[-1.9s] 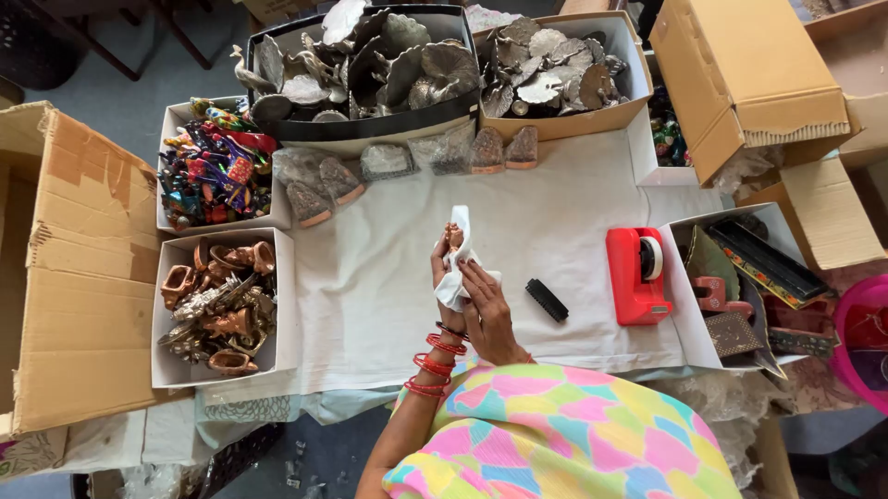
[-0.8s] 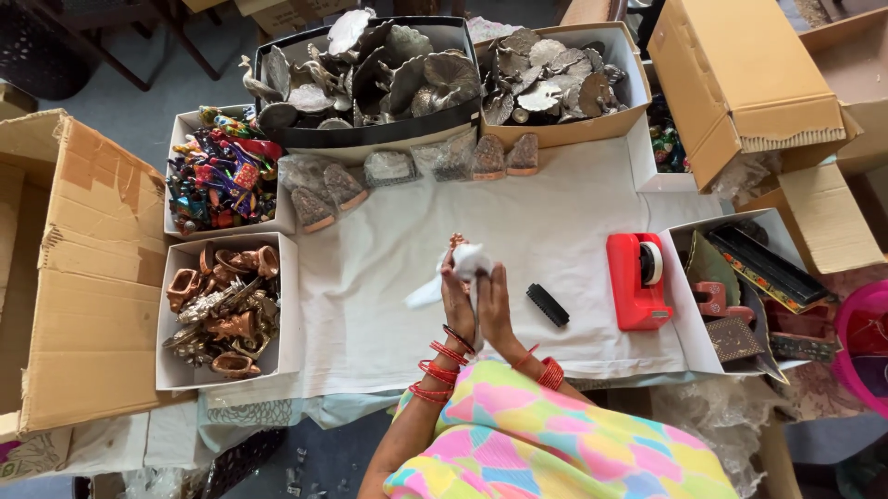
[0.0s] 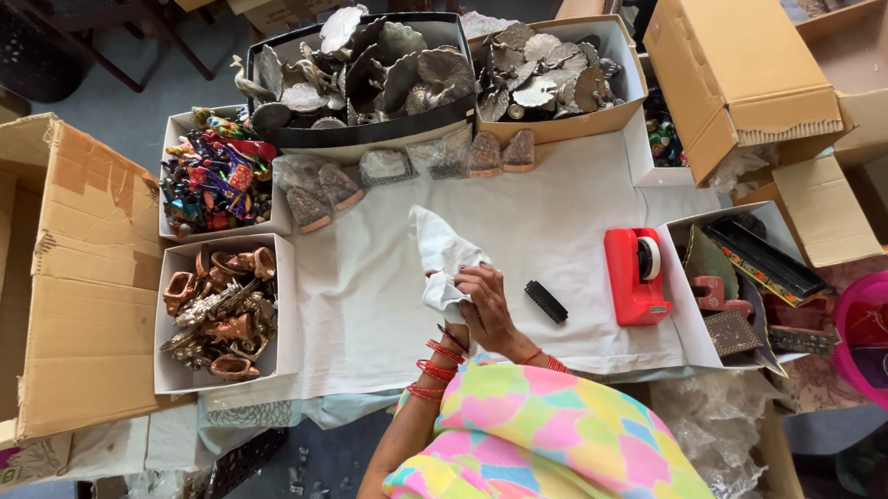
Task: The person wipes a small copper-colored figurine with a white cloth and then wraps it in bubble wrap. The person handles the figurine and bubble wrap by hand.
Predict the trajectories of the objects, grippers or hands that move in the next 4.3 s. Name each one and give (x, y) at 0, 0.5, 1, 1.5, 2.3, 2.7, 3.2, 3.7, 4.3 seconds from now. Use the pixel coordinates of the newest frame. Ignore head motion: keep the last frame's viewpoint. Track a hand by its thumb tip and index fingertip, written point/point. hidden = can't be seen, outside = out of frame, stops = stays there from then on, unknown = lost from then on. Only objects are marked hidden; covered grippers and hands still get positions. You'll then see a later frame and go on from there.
small copper figurine: (465, 262) (471, 268) hidden hidden hidden hidden (472, 282) hidden hidden
white wiping cloth: (445, 261) (448, 264) (458, 247) (447, 264) (449, 264) (468, 247) (482, 256) (442, 284) (436, 270)
left hand: (458, 285)/(463, 266) (462, 269)/(470, 256) (466, 277)/(473, 267) (463, 281)/(464, 264) (450, 279)/(462, 266) (470, 271)/(487, 270) (428, 263)/(473, 264) (438, 284)/(464, 269) (430, 273)/(454, 261)
right hand: (464, 298)/(459, 288) (496, 256)/(481, 253) (478, 245)/(475, 235) (468, 278)/(465, 269) (468, 292)/(464, 281) (501, 244)/(492, 229) (501, 270)/(491, 249) (492, 277)/(500, 245) (465, 302)/(461, 272)

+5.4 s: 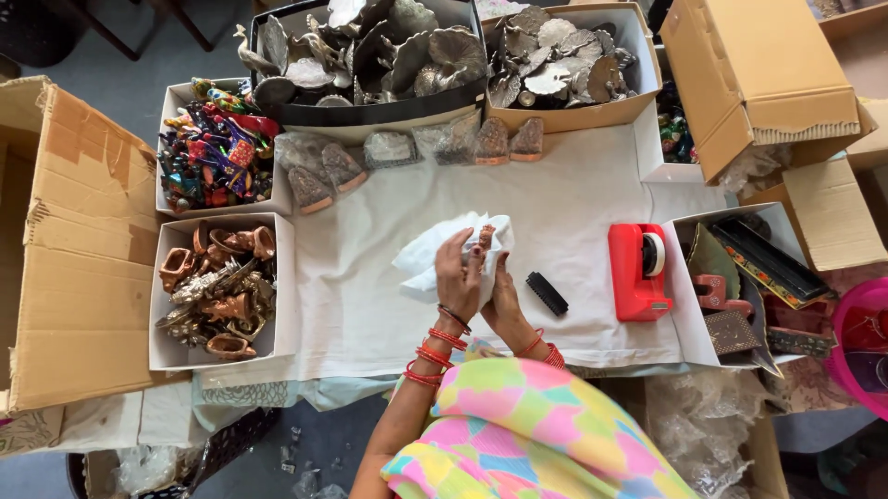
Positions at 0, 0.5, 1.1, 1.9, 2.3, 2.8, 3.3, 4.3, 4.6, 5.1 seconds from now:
small copper figurine: hidden hidden hidden (449, 238) hidden hidden hidden (487, 262) (471, 251) (465, 244)
white wiping cloth: (441, 252) (442, 236) (450, 245) (457, 273) (478, 221) (472, 239) (469, 241) (487, 242) (452, 246) (477, 222)
left hand: (473, 249)/(465, 231) (428, 259)/(454, 243) (443, 253)/(447, 236) (450, 246)/(446, 223) (484, 260)/(485, 237) (473, 259)/(481, 251) (454, 251)/(477, 247) (477, 263)/(486, 248) (451, 250)/(459, 240) (469, 250)/(476, 238)
right hand: (506, 254)/(476, 245) (456, 300)/(468, 262) (462, 295)/(461, 268) (475, 276)/(466, 255) (499, 250)/(481, 243) (481, 247)/(500, 211) (479, 259)/(491, 228) (509, 228)/(494, 229) (489, 261)/(477, 246) (492, 243)/(493, 216)

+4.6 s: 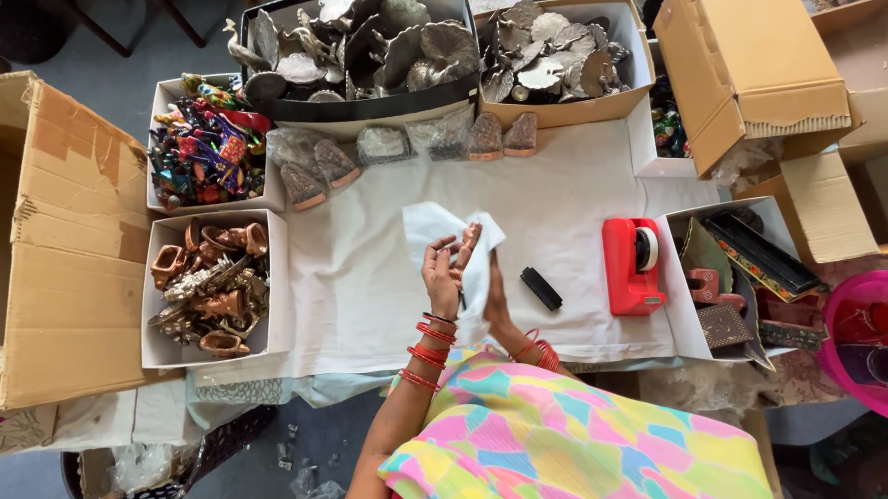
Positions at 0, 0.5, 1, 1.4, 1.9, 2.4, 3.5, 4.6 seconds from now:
small copper figurine: (466, 249) (460, 242) (453, 234) (473, 257) (472, 244) (465, 242) (443, 249) (468, 250)
white wiping cloth: (447, 244) (472, 220) (465, 263) (453, 247) (481, 251) (471, 274) (477, 249) (440, 267)
left hand: (447, 248)/(454, 239) (464, 248)/(471, 236) (444, 244)/(447, 230) (473, 251)/(473, 234) (462, 244)/(467, 229) (452, 246)/(454, 238) (419, 242)/(443, 223) (463, 245)/(467, 224)
right hand: (484, 259)/(473, 244) (487, 241)/(488, 215) (473, 283)/(470, 260) (488, 247)/(479, 228) (470, 271)/(480, 240) (467, 283)/(470, 257) (501, 251)/(505, 221) (478, 264)/(464, 260)

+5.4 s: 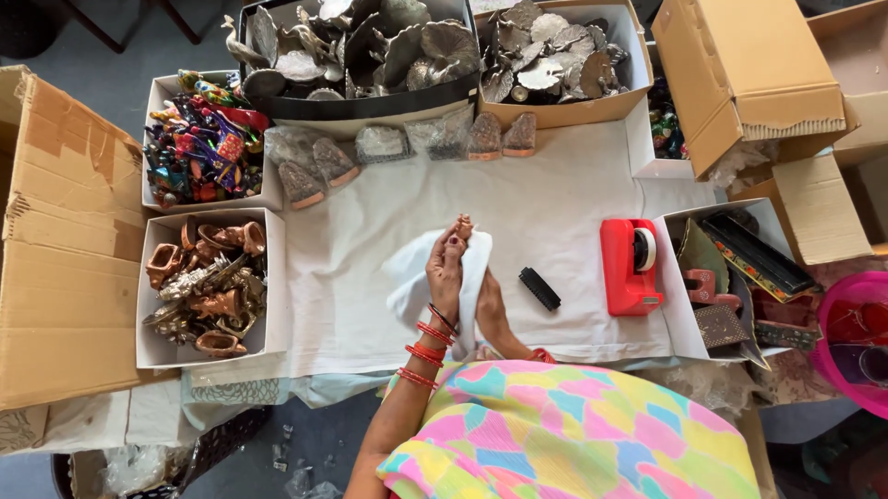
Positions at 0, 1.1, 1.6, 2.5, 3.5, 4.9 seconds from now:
small copper figurine: (461, 243) hidden hidden (466, 265) hidden hidden
white wiping cloth: (437, 272) (466, 235) (467, 242) (491, 232) (447, 249) (463, 237)
left hand: (455, 243)/(460, 226) (478, 252)/(482, 242) (471, 260)/(469, 242) (457, 250)/(470, 240) (467, 268)/(469, 253) (446, 251)/(456, 248)
right hand: (476, 273)/(463, 266) (506, 224)/(488, 234) (476, 255)/(477, 241) (520, 227)/(502, 218) (486, 257)/(485, 240) (472, 272)/(467, 258)

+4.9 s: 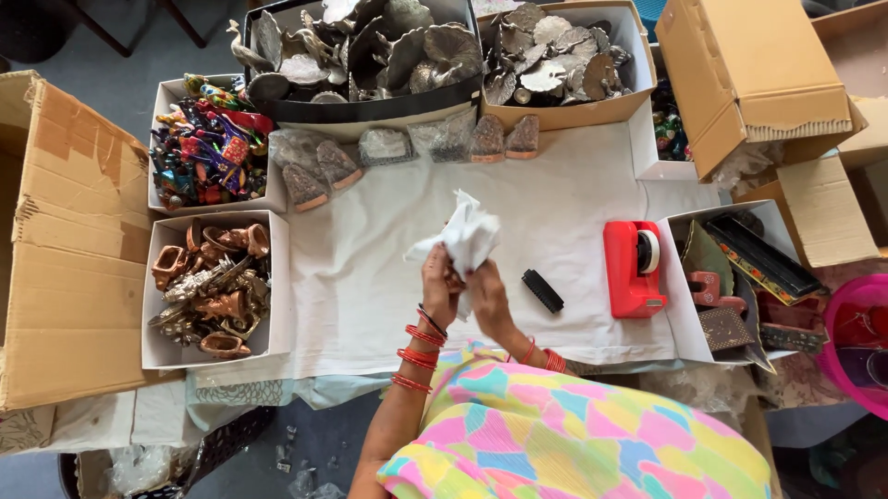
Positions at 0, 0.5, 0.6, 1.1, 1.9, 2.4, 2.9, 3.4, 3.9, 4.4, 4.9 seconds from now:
small copper figurine: hidden (475, 266) (468, 268) (478, 277) (460, 260) (449, 250) (445, 251) (444, 266) (451, 250) (445, 249) (464, 262)
white wiping cloth: (465, 236) (454, 235) (463, 230) (466, 226) (451, 234) (441, 264) (437, 271) (455, 278) (463, 258) (460, 259) (468, 246)
left hand: (448, 250)/(458, 246) (467, 249)/(478, 250) (464, 250)/(474, 253) (461, 254)/(479, 268) (428, 251)/(460, 250) (436, 270)/(433, 252) (418, 268)/(438, 254) (405, 261)/(437, 251) (440, 250)/(453, 232) (446, 250)/(450, 237) (449, 252)/(464, 247)
right hand: (474, 270)/(469, 256) (498, 240)/(480, 241) (491, 250)/(477, 247) (482, 240)/(477, 235) (477, 269)/(471, 254) (455, 308)/(446, 291) (457, 292)/(453, 281) (473, 268)/(467, 259) (467, 283)/(466, 263) (473, 277)/(469, 269) (484, 263)/(482, 254)

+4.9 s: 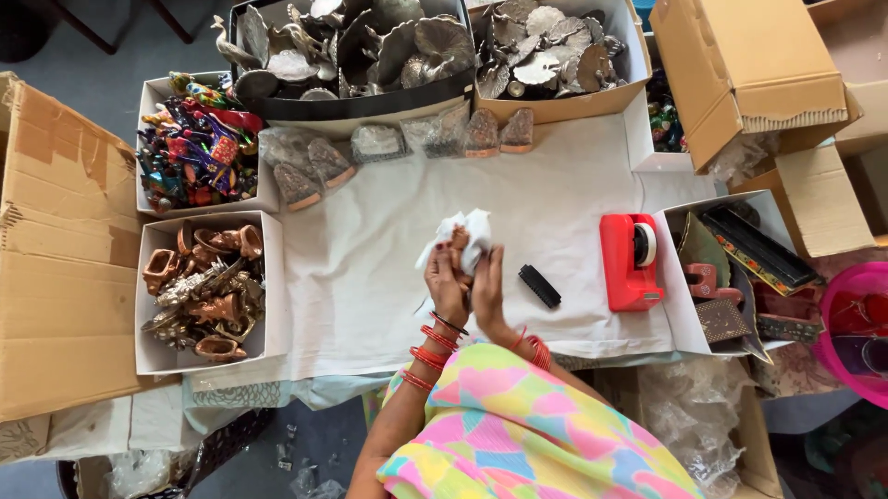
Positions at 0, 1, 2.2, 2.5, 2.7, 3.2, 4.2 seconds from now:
small copper figurine: (459, 256) (465, 258) (435, 250) (443, 255) (432, 243) (443, 243) (465, 261)
left hand: (444, 247)/(459, 241) (443, 248)/(457, 251) (415, 245)/(421, 243) (430, 240)/(437, 244) (430, 237)/(435, 242) (443, 244)/(448, 243) (435, 250)/(456, 258)
right hand: (480, 257)/(478, 248) (478, 248)/(469, 237) (458, 291)/(455, 262) (488, 249)/(484, 236) (462, 268)/(467, 239) (466, 265)/(468, 250) (479, 246)/(474, 236)

